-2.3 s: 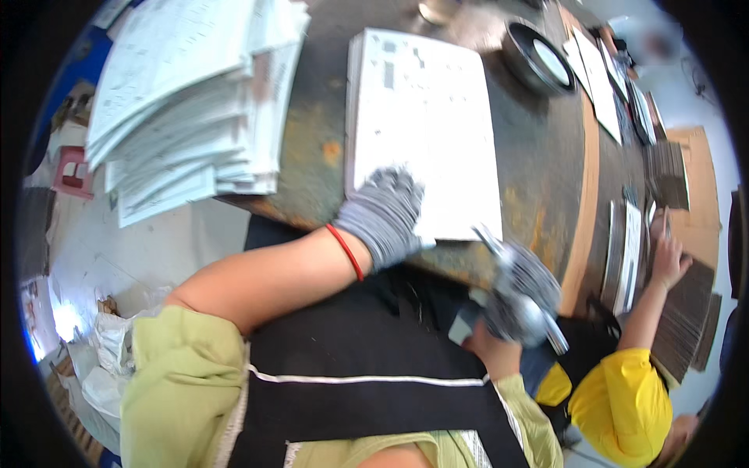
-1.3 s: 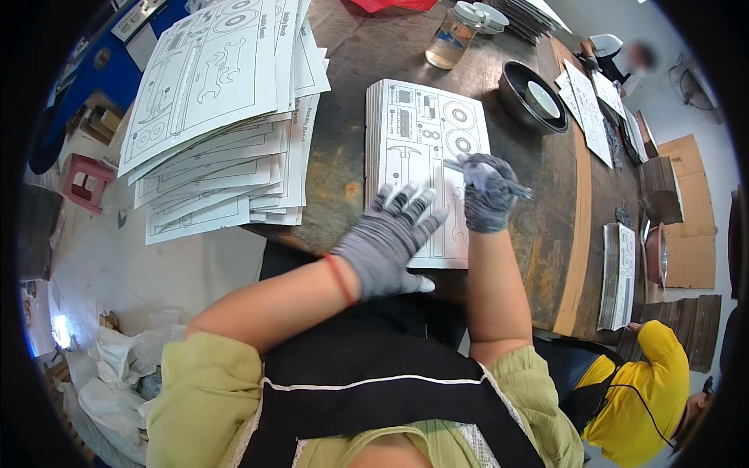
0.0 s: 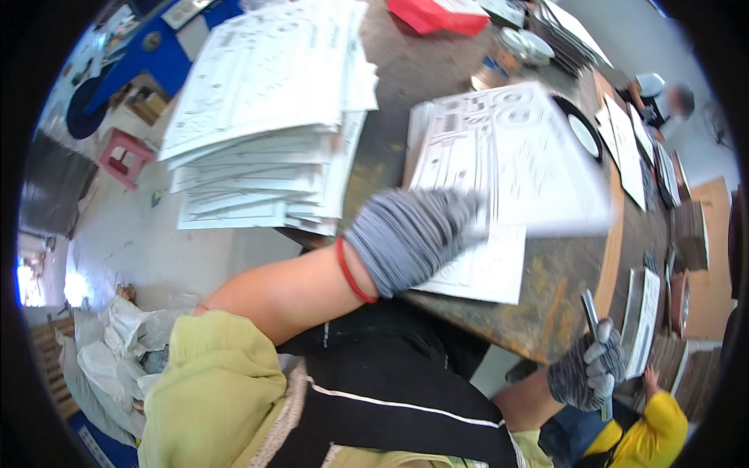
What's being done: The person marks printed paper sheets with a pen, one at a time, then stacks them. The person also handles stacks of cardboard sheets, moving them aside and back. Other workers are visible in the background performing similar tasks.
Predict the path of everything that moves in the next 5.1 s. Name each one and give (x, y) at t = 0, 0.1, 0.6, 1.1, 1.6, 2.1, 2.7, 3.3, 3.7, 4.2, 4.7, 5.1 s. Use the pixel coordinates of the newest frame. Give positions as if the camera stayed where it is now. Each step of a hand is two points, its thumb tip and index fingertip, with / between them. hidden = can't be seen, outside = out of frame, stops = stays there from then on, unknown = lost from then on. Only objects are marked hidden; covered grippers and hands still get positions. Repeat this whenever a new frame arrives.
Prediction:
metal pen-like rod tool: (599, 355) (588, 337) (542, 272) (506, 204) (483, 294) (589, 354) (537, 292) (499, 205) (480, 295) (570, 339) (576, 331) (533, 281)
printed cardboard sheet: (506, 161) (441, 52) (254, 86) (254, 86) (254, 86) (254, 86) hidden hidden hidden hidden hidden hidden
printed cardboard sheet: (480, 271) (480, 271) (480, 271) (480, 271) (480, 271) (492, 191) (250, 77) (251, 87) stops
printed cardboard sheet: hidden hidden hidden hidden hidden (463, 196) (463, 196) (463, 196) (463, 196) (463, 196) (468, 211) outside
left hand: (460, 246)/(466, 206) (341, 123)/(367, 88) (245, 187)/(253, 138) (452, 300)/(462, 243) (453, 292)/(452, 235) (470, 264)/(463, 232) (211, 167)/(210, 127) (451, 299)/(460, 239) (452, 289)/(450, 230) (450, 258)/(431, 243) (428, 297)/(442, 265) (151, 106)/(145, 80)
right hand: (609, 361)/(592, 367) (597, 346)/(586, 361) (559, 283)/(542, 264) (500, 198)/(497, 189) (460, 279)/(461, 270) (589, 345)/(577, 342) (544, 293)/(529, 292) (490, 191)/(484, 186) (461, 281)/(460, 282) (576, 360)/(565, 366) (584, 336)/(573, 348) (536, 276)/(524, 277)

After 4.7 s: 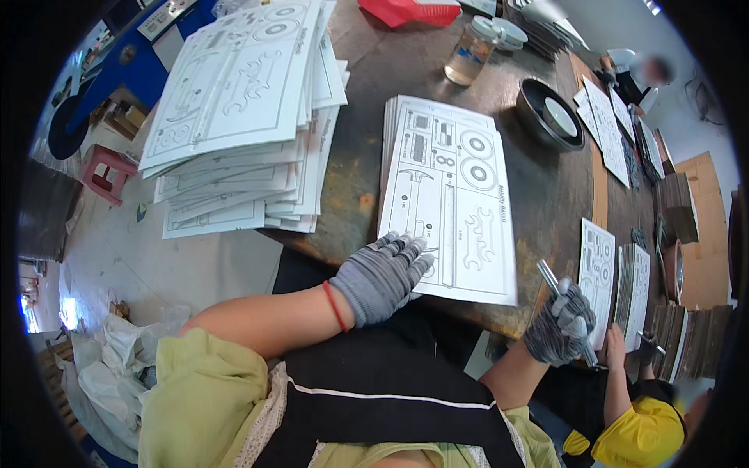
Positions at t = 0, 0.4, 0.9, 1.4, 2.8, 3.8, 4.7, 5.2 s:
metal pen-like rod tool: (568, 312) (520, 265) (492, 250) (480, 193) (547, 299) (481, 248) (580, 319) (537, 292)
printed cardboard sheet: (451, 199) (176, 4) (231, 92) (231, 92) hidden hidden hidden hidden
printed cardboard sheet: hidden (440, 181) (440, 181) (440, 181) (222, 87) (215, 125) (215, 125) hidden
printed cardboard sheet: hidden hidden hidden hidden (440, 184) (440, 184) (469, 185) (219, 104)
left hand: (415, 287)/(427, 254) (130, 111)/(124, 87) (397, 265)/(416, 218) (438, 285)/(442, 225) (189, 180)/(199, 137) (447, 277)/(439, 218) (417, 250)/(430, 223) (180, 177)/(183, 132)
right hand: (576, 317)/(565, 329) (522, 260)/(511, 261) (485, 246)/(472, 243) (469, 187)/(465, 180) (545, 302)/(536, 306) (455, 236)/(458, 222) (589, 320)/(576, 319) (545, 298)/(527, 284)

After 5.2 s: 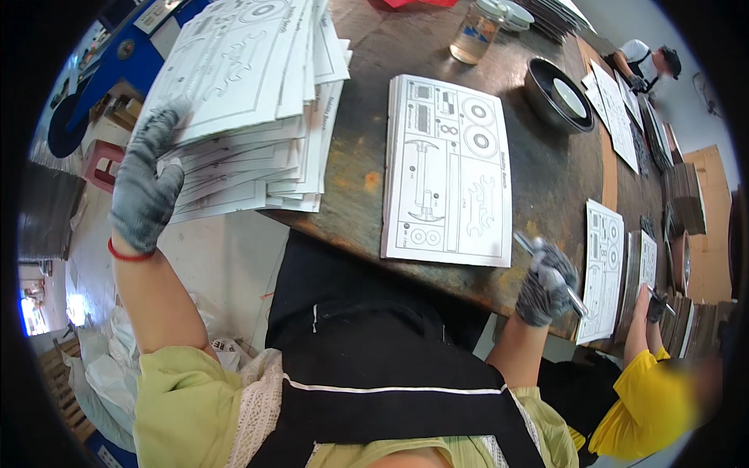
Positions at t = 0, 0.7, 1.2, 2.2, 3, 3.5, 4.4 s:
metal pen-like rod tool: (551, 274) (490, 172) (475, 303) (547, 259) (481, 180) (499, 288) (534, 239)
printed cardboard sheet: (452, 170) (452, 170) (452, 170) (206, 65) (216, 81) (216, 81) hidden
printed cardboard sheet: hidden hidden hidden (451, 165) (451, 165) (451, 165) (220, 67)
left hand: (181, 158)/(185, 112) (454, 265)/(457, 205) (453, 256)/(443, 199) (217, 178)/(198, 115) (451, 260)/(446, 201) (452, 255)/(440, 199) (229, 164)/(240, 111)
right hand: (559, 280)/(540, 266) (478, 160)/(471, 156) (453, 293)/(458, 283) (562, 265)/(547, 262) (462, 173)/(457, 166) (497, 291)/(487, 290) (543, 240)/(530, 235)

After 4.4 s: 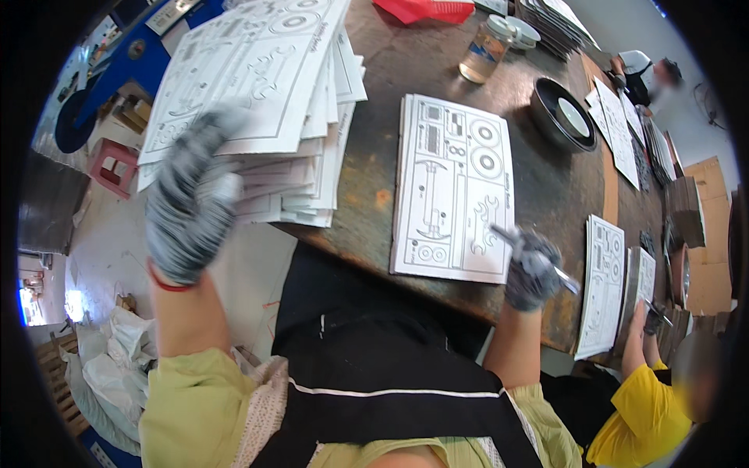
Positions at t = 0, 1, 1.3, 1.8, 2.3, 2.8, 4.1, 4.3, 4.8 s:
metal pen-like rod tool: (535, 259) (476, 313) (556, 313) (553, 300) (507, 205) (482, 188) (561, 309) (552, 303) (508, 205)
printed cardboard sheet: (240, 82) (236, 97) (236, 97) (236, 97) hidden hidden hidden hidden hidden
printed cardboard sheet: (456, 185) (456, 185) (463, 186) (197, 23) (235, 87) (235, 87) (235, 87) hidden hidden
printed cardboard sheet: hidden hidden hidden (451, 180) (451, 180) (451, 180) (110, 50) (236, 55) (245, 97)
left hand: (249, 182)/(262, 130) (452, 274)/(448, 218) (457, 270)/(453, 222) (155, 123)/(154, 97) (446, 282)/(457, 223) (451, 279)/(451, 221) (140, 112)/(116, 80) (170, 145)/(175, 109) (451, 278)/(460, 222)
right hand: (543, 260)/(531, 254) (456, 308)/(462, 305) (560, 326)/(549, 319) (555, 307)/(549, 317) (506, 198)/(496, 188) (463, 180)/(459, 175) (560, 311)/(554, 321) (553, 299)/(540, 302) (506, 190)/(498, 194)

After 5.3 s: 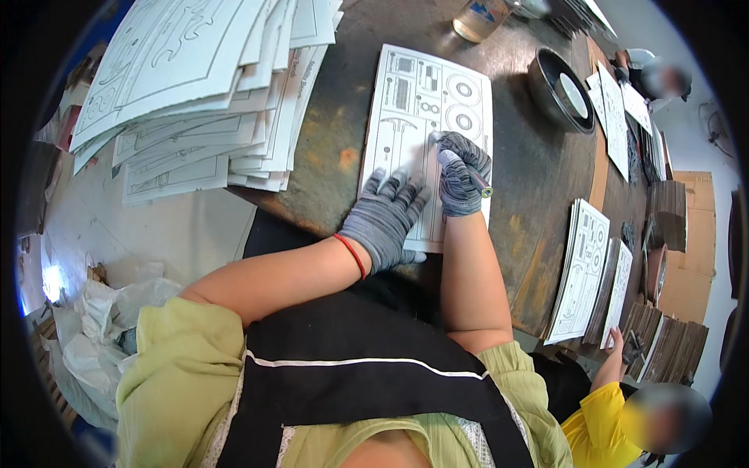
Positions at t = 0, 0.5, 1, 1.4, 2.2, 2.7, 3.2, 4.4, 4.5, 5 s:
metal pen-like rod tool: (462, 165) (459, 289) (552, 321) (526, 288) (475, 162) (451, 257) (558, 321) (487, 161) (478, 162) (450, 257)
printed cardboard sheet: (429, 140) (429, 140) (503, 39) (145, 9) (156, 60) (156, 60) (156, 60) hidden hidden hidden
printed cardboard sheet: hidden hidden (432, 151) (432, 151) (432, 151) (432, 151) (453, 148) (173, 39) stops
left hand: (423, 251)/(424, 187) (424, 248)/(416, 183) (394, 147)/(428, 114) (62, 163)/(55, 132) (421, 259)/(430, 198) (419, 247)/(415, 183) (435, 235)/(429, 194) (421, 259)/(431, 197) (420, 260)/(430, 199) (424, 248)/(418, 185)
right hand: (446, 154)/(439, 146) (445, 285)/(442, 283) (553, 327)/(542, 333) (528, 283)/(517, 295) (471, 147)/(458, 147) (429, 245)/(426, 229) (554, 328)/(544, 331) (492, 151)/(476, 157) (474, 144)/(464, 148) (429, 245)/(425, 226)

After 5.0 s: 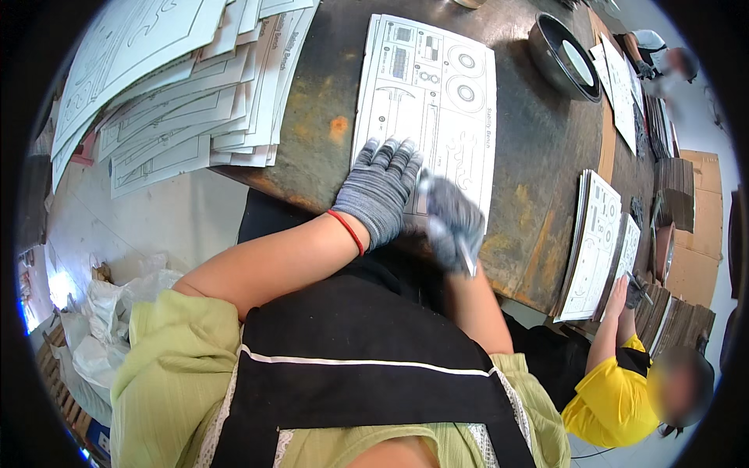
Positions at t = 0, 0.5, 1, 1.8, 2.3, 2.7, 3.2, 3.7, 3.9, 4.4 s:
metal pen-like rod tool: (449, 226) (572, 297) (542, 262) (467, 119) (439, 256) (528, 272) (546, 271) (517, 209) (485, 146) (450, 149)
printed cardboard sheet: (428, 117) (450, 102) hidden (121, 49) (121, 49) (121, 49) (121, 49) hidden hidden hidden
printed cardboard sheet: hidden (417, 110) (417, 110) (417, 110) (417, 110) (420, 113) hidden (118, 40) stops
left hand: (422, 218)/(411, 151) (437, 193)/(428, 150) unknown
right hand: (424, 213)/(420, 193) (571, 276)/(575, 288) (552, 270)/(543, 281) (455, 100)/(446, 101) (420, 253)/(422, 243) (540, 288)/(522, 288) (556, 282)/(545, 291) (521, 211)/(503, 192) (488, 129)/(473, 133) (430, 138)/(424, 125)

